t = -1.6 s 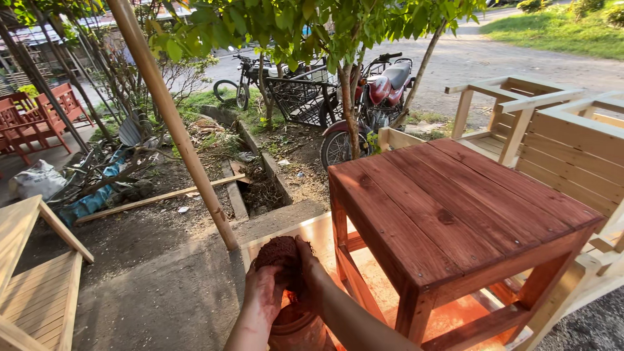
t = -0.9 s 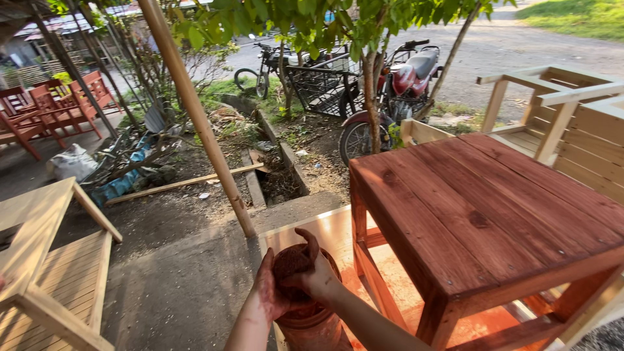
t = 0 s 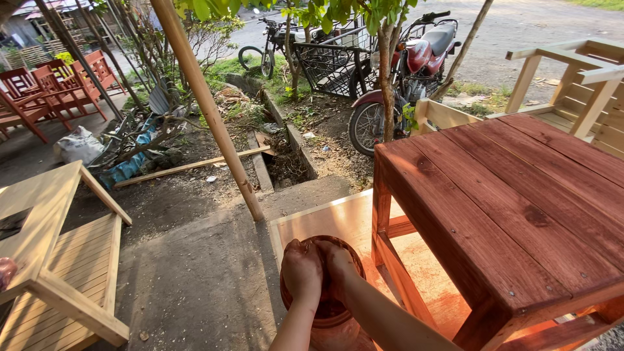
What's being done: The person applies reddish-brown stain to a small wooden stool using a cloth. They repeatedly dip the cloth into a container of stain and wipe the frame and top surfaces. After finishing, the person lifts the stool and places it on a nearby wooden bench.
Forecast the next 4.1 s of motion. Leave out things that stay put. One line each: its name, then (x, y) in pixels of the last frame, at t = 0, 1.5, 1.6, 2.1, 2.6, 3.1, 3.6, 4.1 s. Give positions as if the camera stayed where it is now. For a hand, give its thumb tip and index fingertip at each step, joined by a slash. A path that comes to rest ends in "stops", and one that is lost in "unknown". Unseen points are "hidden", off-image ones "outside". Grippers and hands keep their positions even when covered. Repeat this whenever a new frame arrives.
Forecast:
stain-soaked cloth: (323, 273) (329, 282) (323, 278) (315, 272) (298, 257) (366, 324) (523, 298) (469, 252)
left hand: (312, 242)/(301, 245) (326, 264)/(321, 261) (314, 256)/(310, 258) (329, 286)/(315, 254) (315, 259)/(287, 241) (367, 344)/(349, 297) (380, 281)/(380, 243) (384, 270)/(414, 233)
right hand: (319, 241)/(304, 246) (315, 252)/(305, 254) (315, 252)/(305, 258) (319, 247)/(304, 258) (318, 293)/(316, 269) (353, 340)/(365, 297) (490, 291)/(495, 265) (458, 268)/(437, 249)

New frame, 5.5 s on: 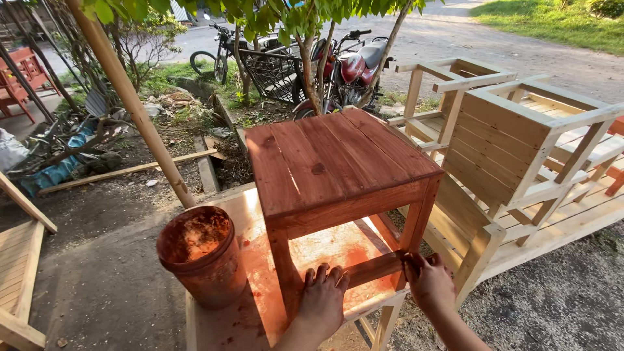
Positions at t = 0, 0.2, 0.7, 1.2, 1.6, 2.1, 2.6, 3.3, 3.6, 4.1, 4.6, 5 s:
stain-soaked cloth: (412, 263) (401, 260) (371, 276) (347, 269) (383, 259) (309, 287) (386, 309) (431, 237) (401, 231) (354, 227) (329, 253) (323, 232)
left hand: (337, 304)/(344, 273) (332, 297)/(332, 277) (319, 316)/(324, 295) (261, 315)/(268, 297) (245, 321)/(251, 300) (260, 323)/(267, 308) (326, 304)/(333, 289) (338, 265)/(340, 240) (338, 257)/(329, 224) (300, 261)/(277, 238) (319, 297)/(287, 272) (327, 302)/(291, 275)
right hand: (406, 262)/(411, 253) (395, 259)/(400, 252) (357, 272)/(368, 270) (344, 273)/(340, 266) (377, 256)/(392, 252) (305, 300)/(307, 277) (374, 291)/(364, 287) (431, 214)/(414, 216) (396, 221)/(386, 209) (355, 235)/(338, 230) (344, 257)/(324, 263) (336, 231)/(313, 238)

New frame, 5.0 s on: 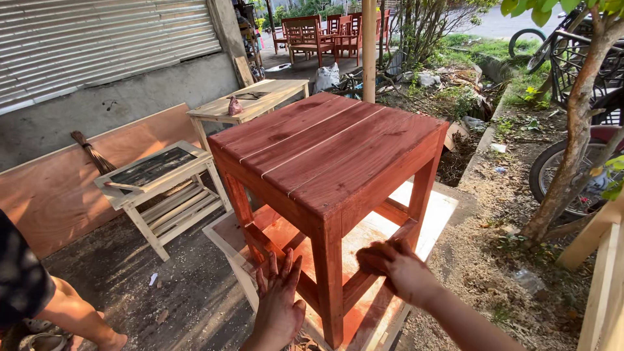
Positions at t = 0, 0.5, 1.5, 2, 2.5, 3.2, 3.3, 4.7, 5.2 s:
stain-soaked cloth: (375, 261) (411, 225) (352, 295) (415, 228) (413, 252) (411, 226) (413, 231) (416, 230) (374, 268)
left hand: (298, 304)/(296, 254) (285, 300)/(287, 254) (290, 305)/(287, 259) (286, 307)/(285, 261) (282, 303)/(286, 266) (278, 310)/(283, 277) (278, 309)/(282, 276) (269, 302)/(272, 273) (275, 303)/(280, 272)
right hand: (390, 275)/(360, 256) (424, 239)/(408, 220) (363, 312)/(345, 275) (421, 243)/(415, 218) (400, 245)/(409, 244) (408, 235)/(407, 219) (408, 240)/(413, 230) (415, 226)/(426, 205) (360, 272)/(358, 255)

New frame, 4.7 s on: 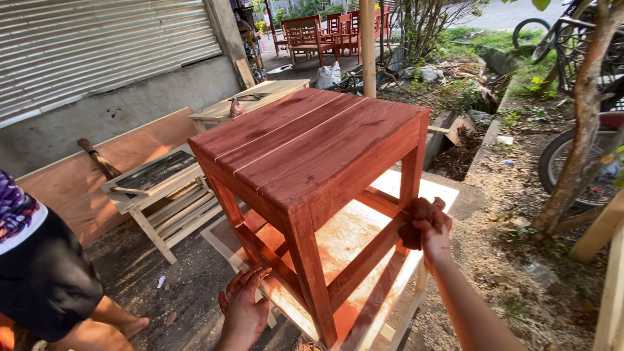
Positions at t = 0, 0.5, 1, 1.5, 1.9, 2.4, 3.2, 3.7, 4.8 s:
stain-soaked cloth: (415, 226) (369, 266) (355, 304) (407, 229) (378, 247) (353, 305) (405, 244) (382, 281) (308, 324)
left hand: (263, 303)/(267, 273) (269, 305)/(274, 273) (274, 302)/(281, 270) (254, 309)/(263, 280) (257, 308)/(268, 283) (266, 309)/(277, 287) (239, 321)/(251, 300) (256, 308)/(269, 290) (216, 302)/(233, 282)
right hand: (413, 221)/(425, 200) (354, 270)/(352, 253) (361, 308)/(345, 277) (397, 220)/(395, 207) (382, 260)/(367, 239) (356, 328)/(338, 282) (419, 223)/(420, 209) (382, 271)/(390, 243) (325, 298)/(313, 292)

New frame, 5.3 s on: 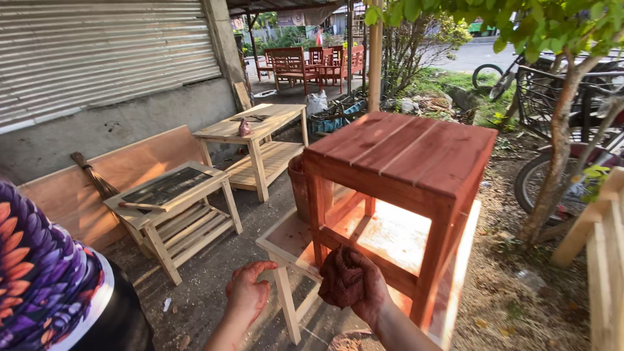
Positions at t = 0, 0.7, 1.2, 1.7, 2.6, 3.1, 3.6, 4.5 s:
stain-soaked cloth: (341, 278) (374, 245) (367, 256) (329, 253) (323, 185) hidden hidden hidden
red-stained wooden stool: (398, 187) (398, 187) (398, 187) (398, 187) (398, 187) (398, 187) (398, 187) (413, 190)
left hand: (262, 287)/(271, 268) (275, 254)/(285, 237) (317, 242)/(329, 225) (332, 227)/(337, 227) (324, 162)/(325, 164) (363, 165)/(376, 183) (355, 150)/(367, 172) (353, 135)/(362, 146)
right hand: (354, 253)/(336, 254) (392, 224)/(379, 232) (382, 240)/(375, 242) (347, 239)/(338, 228) (326, 229)/(323, 219) (392, 252)/(354, 261) outside outside/(592, 232)

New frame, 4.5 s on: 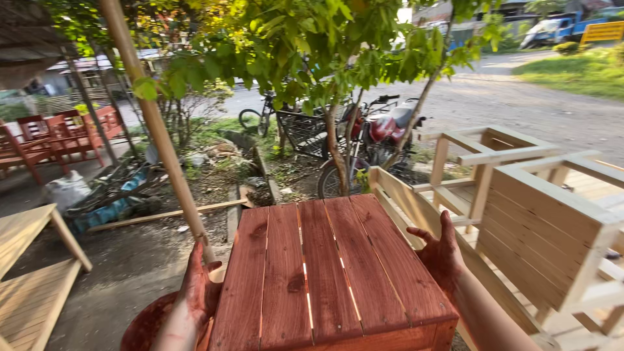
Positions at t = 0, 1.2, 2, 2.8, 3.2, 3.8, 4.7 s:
red-stained wooden stool: (324, 278) outside outside outside outside outside outside
left hand: (199, 238)/(205, 241) (544, 248)/(559, 288) outside outside outside outside outside
right hand: (445, 212)/(406, 230) outside unknown

